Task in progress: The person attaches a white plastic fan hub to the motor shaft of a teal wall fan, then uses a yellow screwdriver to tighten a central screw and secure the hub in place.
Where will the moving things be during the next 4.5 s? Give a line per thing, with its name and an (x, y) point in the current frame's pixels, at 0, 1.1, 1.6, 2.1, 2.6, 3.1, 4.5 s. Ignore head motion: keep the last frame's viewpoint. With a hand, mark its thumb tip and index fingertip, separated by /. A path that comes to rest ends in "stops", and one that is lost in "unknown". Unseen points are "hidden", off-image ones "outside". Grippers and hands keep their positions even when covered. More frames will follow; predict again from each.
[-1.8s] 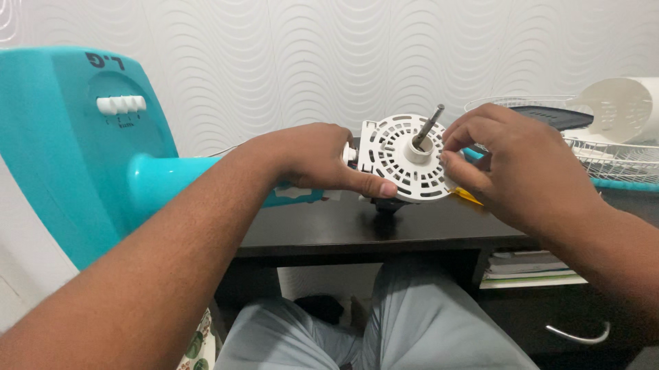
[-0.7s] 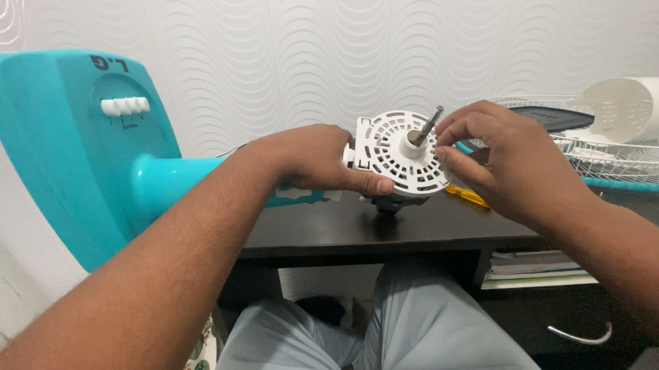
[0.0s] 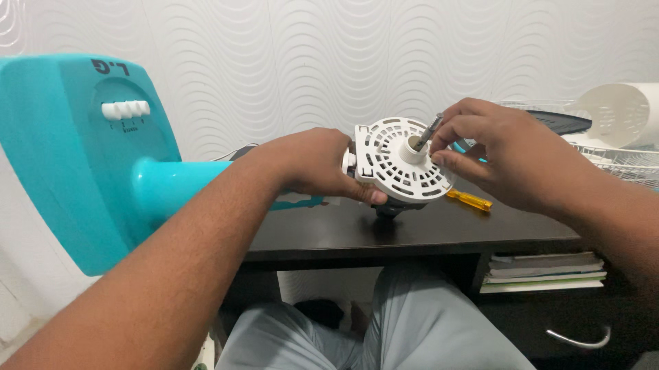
left hand: (381, 209)/(352, 183) (391, 208)/(361, 171) (370, 211)/(353, 173) (391, 195)/(354, 148) (392, 150)/(347, 177) (400, 159)/(344, 183) (402, 172)/(349, 179)
right hand: (432, 164)/(442, 154) (440, 166)/(457, 161) (437, 167)/(452, 152) (448, 166)/(465, 162) (438, 167)/(448, 147) (444, 163)/(455, 155) (448, 189)/(444, 208)

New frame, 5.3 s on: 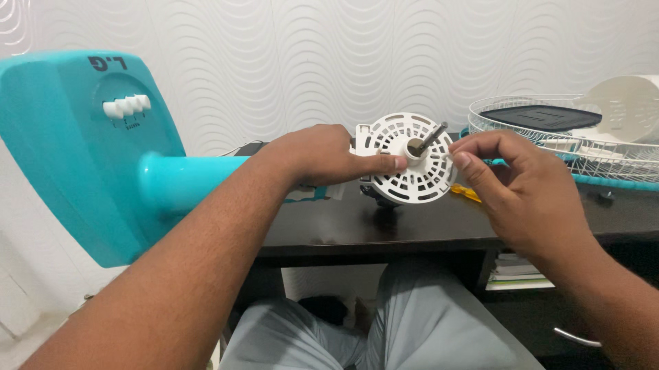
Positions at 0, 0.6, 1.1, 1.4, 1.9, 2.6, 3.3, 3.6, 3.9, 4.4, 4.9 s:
small metal screw: (450, 152) (442, 160) (434, 159) (434, 159) (434, 158) (431, 158) (432, 157) (434, 157) (431, 155) hidden hidden
right hand: (457, 158)/(458, 157) (456, 161)/(458, 157) (443, 167)/(442, 163) (441, 163)/(442, 159) (438, 165)/(446, 156) (438, 170)/(444, 160) (438, 166)/(443, 155) (437, 164)/(443, 157) (431, 162)/(442, 154) (432, 159)/(441, 150) (425, 161)/(434, 147)

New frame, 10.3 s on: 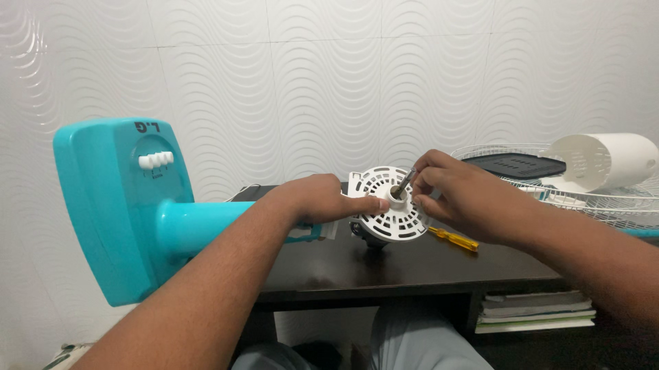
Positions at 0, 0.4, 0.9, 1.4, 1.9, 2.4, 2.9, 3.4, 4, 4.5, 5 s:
left hand: (385, 212)/(345, 212) (385, 213)/(340, 211) (384, 210)/(341, 208) (384, 212)/(344, 213) (385, 212)/(343, 210) (385, 205)/(345, 213) (386, 201)/(346, 221) (385, 204)/(343, 227) (386, 205)/(347, 226) stops
right hand: (408, 203)/(416, 196) (407, 205)/(417, 200) (412, 210)/(416, 197) (408, 204)/(420, 194) (410, 210)/(419, 200) (414, 208)/(416, 196) (412, 207)/(422, 200) (410, 214)/(424, 207) (408, 213)/(429, 208) (414, 215)/(422, 204) (413, 215)/(419, 203)

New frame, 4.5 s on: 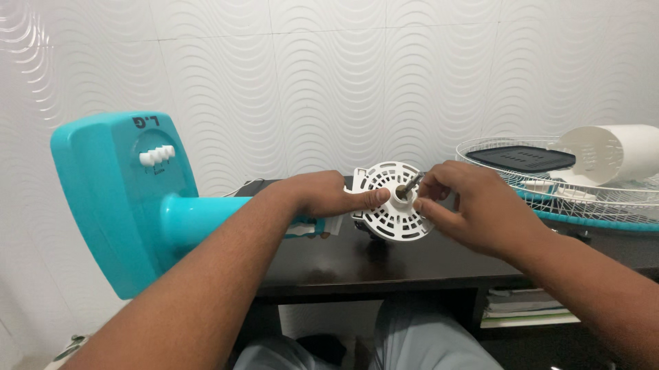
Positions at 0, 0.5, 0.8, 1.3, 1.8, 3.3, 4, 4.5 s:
yellow screwdriver: (449, 227) (449, 227) (449, 227) (449, 227) (449, 227) (465, 220) (468, 220) (462, 226)
left hand: (390, 198)/(350, 219) (391, 198)/(353, 217) (396, 211)/(344, 219) (399, 212)/(339, 224) (384, 196)/(346, 212) (390, 218)/(338, 218) stops
right hand: (418, 208)/(427, 196) (418, 207)/(424, 195) (424, 211)/(439, 206) (426, 214)/(436, 206) (473, 213)/(471, 199) (457, 216)/(464, 218) (464, 217)/(466, 225) (461, 224)/(473, 232)

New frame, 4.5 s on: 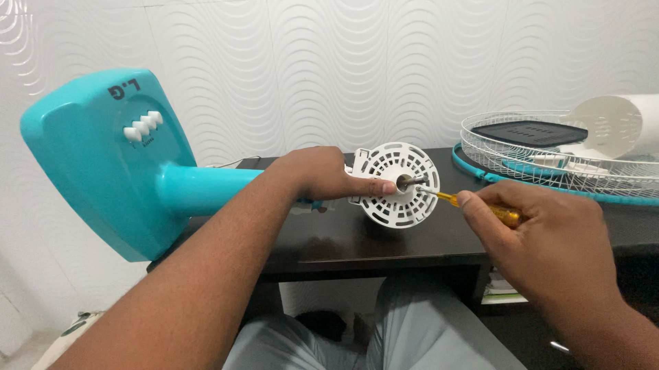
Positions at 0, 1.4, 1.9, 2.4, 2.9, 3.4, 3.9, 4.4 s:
yellow screwdriver: (468, 205) (446, 202) (447, 197) (471, 207) (471, 213) (460, 204) (456, 206) (467, 201)
left hand: (392, 197)/(339, 197) (388, 203)/(347, 192) (393, 206)/(350, 194) (395, 205)/(349, 201) (393, 207)/(348, 198) stops
right hand: (465, 203)/(477, 211) (465, 212)/(483, 236) (466, 204)/(483, 217) (462, 218)/(486, 199) (459, 220)/(480, 205) (467, 202)/(483, 214) (464, 202)/(489, 233) (478, 210)/(489, 205)

